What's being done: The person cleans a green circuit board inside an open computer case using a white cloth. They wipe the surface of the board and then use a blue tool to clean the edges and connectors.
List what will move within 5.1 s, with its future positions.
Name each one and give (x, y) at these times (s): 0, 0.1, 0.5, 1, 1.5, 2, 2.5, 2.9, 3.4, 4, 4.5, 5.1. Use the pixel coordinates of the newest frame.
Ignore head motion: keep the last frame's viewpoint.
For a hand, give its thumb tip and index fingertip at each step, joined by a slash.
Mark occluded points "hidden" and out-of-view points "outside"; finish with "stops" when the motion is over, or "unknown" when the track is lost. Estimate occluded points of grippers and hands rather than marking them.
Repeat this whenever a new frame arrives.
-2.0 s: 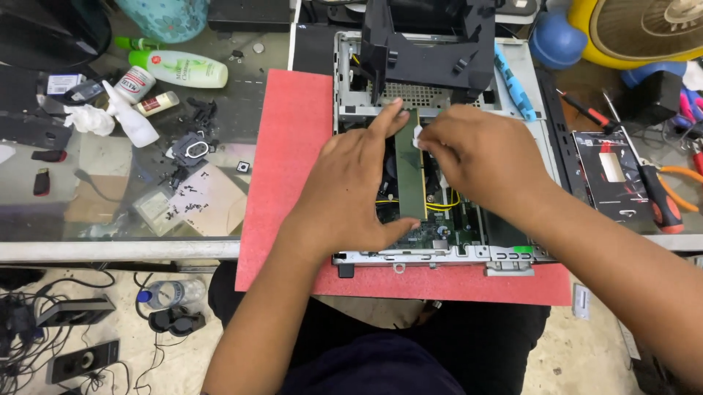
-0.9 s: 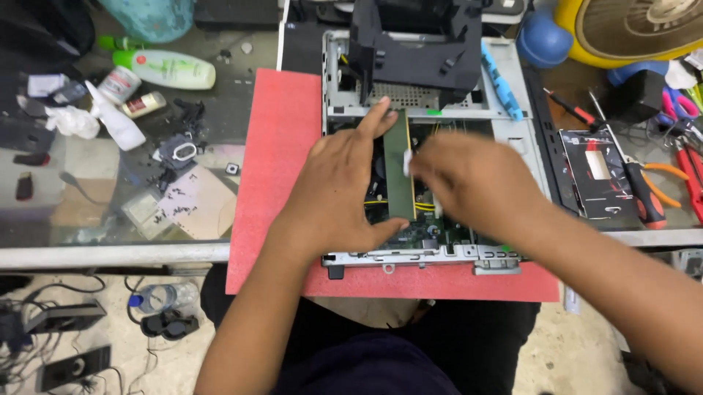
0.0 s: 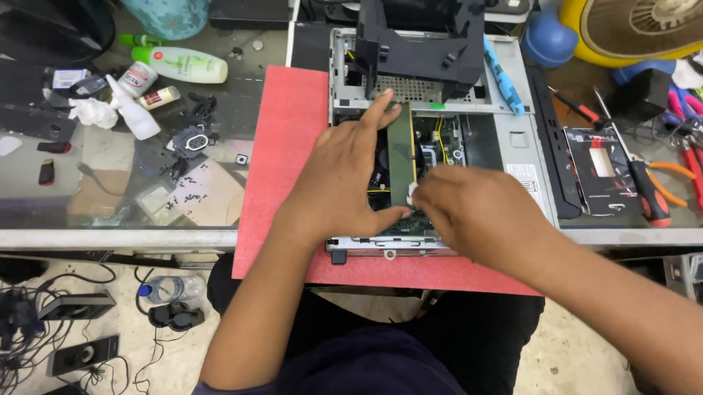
small white cleaning cloth: (413, 193) (413, 191) (414, 183) (415, 173) (415, 147) (413, 147) (411, 136) (410, 123) (412, 142) (411, 134) (412, 152) (413, 137)
right hand: (419, 201)/(426, 201) (419, 200)/(421, 198) (424, 191)/(421, 192) (423, 182)/(425, 183) (417, 151)/(418, 148) (419, 148)/(420, 150) (417, 136)/(416, 138) (415, 125)/(414, 126) (416, 145)/(419, 148) (417, 138)/(416, 137) (418, 156)/(419, 157) (416, 141)/(419, 145)

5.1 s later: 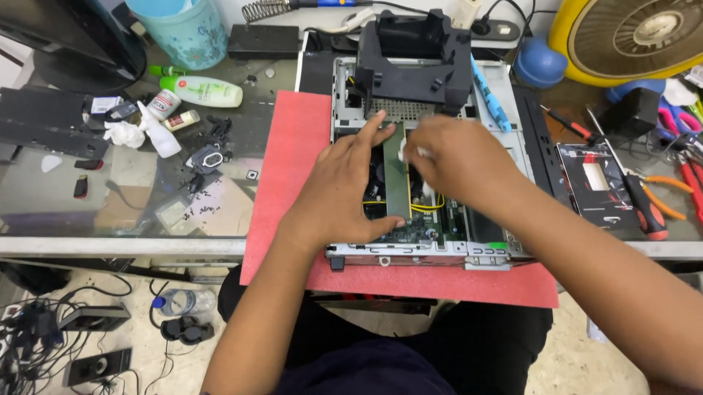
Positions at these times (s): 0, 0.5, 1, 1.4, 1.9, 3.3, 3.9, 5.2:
small white cleaning cloth: (405, 151) (405, 150) (404, 159) (405, 159) (406, 151) (402, 129) (408, 187) (407, 201)
right hand: (409, 155)/(412, 159) (407, 156)/(408, 154) (407, 163)/(406, 165) (409, 162)/(406, 166) (412, 154)/(413, 155) (410, 132)/(410, 132) (417, 192)/(415, 194) (418, 208)/(417, 213)

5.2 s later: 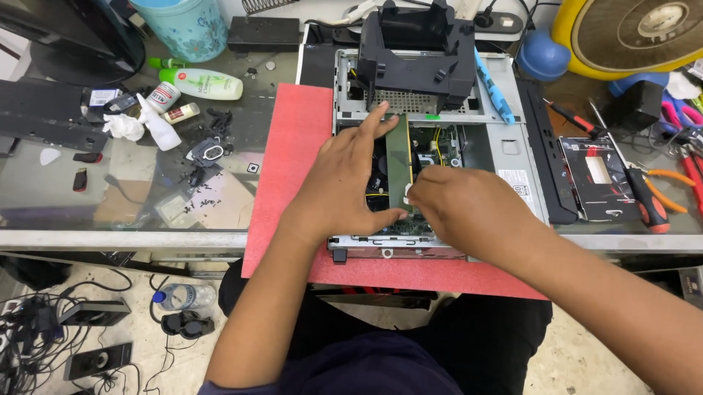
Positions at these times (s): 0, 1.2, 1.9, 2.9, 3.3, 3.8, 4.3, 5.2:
small white cleaning cloth: (409, 194) (407, 161) (410, 186) (408, 132) (407, 146) (410, 144) (474, 157) hidden
right hand: (420, 201)/(419, 205) (414, 165)/(415, 167) (420, 193)/(418, 194) (412, 132)/(414, 132) (412, 148)/(412, 149) (417, 148)/(415, 147) (475, 162)/(466, 157) (425, 189)/(416, 175)

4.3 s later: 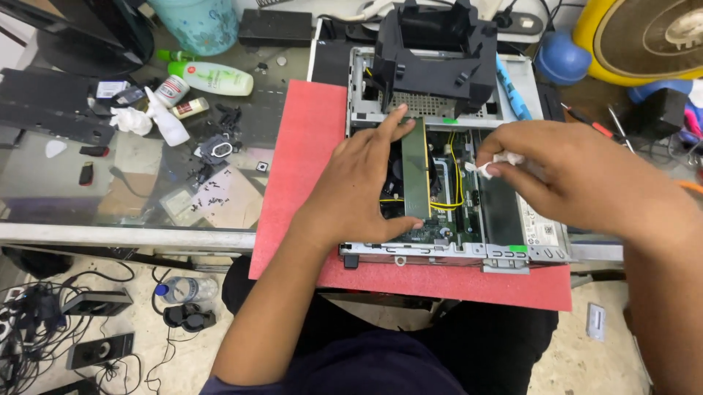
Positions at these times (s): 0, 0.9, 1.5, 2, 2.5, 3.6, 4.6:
green RAM circuit board: (415, 169) (415, 162) (423, 158) (424, 181) (413, 164) stops
small white cleaning cloth: (494, 165) hidden hidden (466, 171) (453, 173) (439, 141) (417, 147)
left hand: (421, 228)/(402, 107) (418, 220)/(409, 107) (438, 210)/(415, 107) (421, 175)/(399, 109) (406, 153)/(388, 120) (408, 205)/(407, 130) (406, 205)/(399, 107)
right hand: (495, 170)/(485, 164) (440, 195)/(431, 180) (431, 179)/(431, 160) (433, 159)/(438, 169) (426, 164)/(423, 167) (418, 146)/(412, 138) (415, 152)/(405, 145)

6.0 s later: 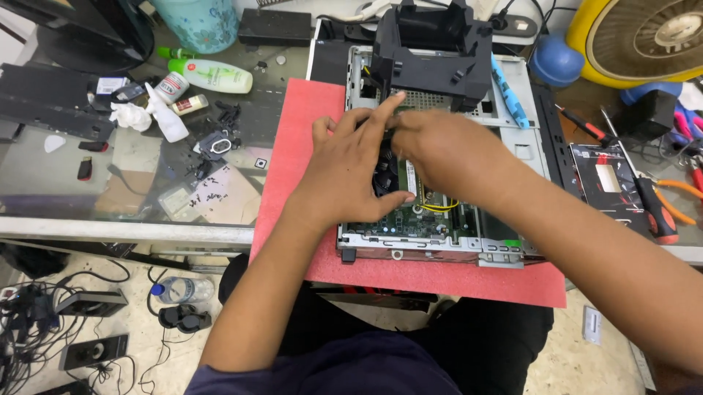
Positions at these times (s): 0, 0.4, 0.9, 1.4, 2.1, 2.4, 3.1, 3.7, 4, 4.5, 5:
small white cleaning cloth: hidden hidden hidden hidden (435, 150) (434, 160) (436, 164) (433, 162) (436, 169) (435, 155) (435, 129)
right hand: (407, 151)/(395, 147) (408, 163)/(400, 160) (417, 177)/(404, 178) (420, 149)/(410, 145) (429, 155)/(424, 156) (432, 167)/(426, 161) (432, 169)/(426, 163) (432, 168)/(426, 164) (432, 170)/(426, 166) (431, 159)/(427, 153) (432, 130)/(428, 125)

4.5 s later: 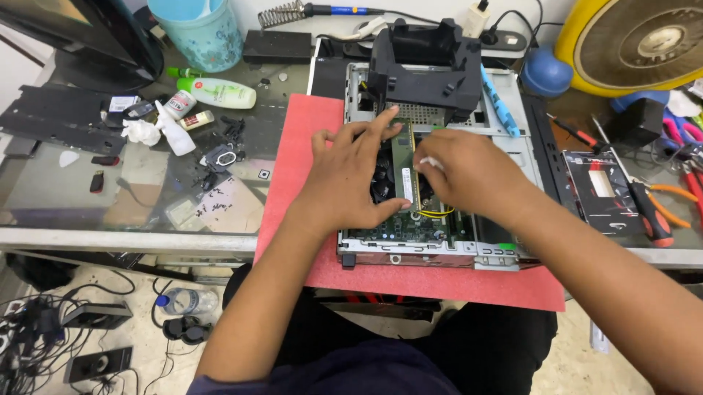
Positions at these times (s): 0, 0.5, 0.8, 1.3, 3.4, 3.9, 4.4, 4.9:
small white cleaning cloth: (429, 162) (429, 138) (423, 137) (421, 131) hidden hidden hidden (445, 393)
right hand: (426, 167)/(421, 161) (426, 139)/(422, 135) (420, 140)/(417, 133) (421, 131)/(420, 125) unknown

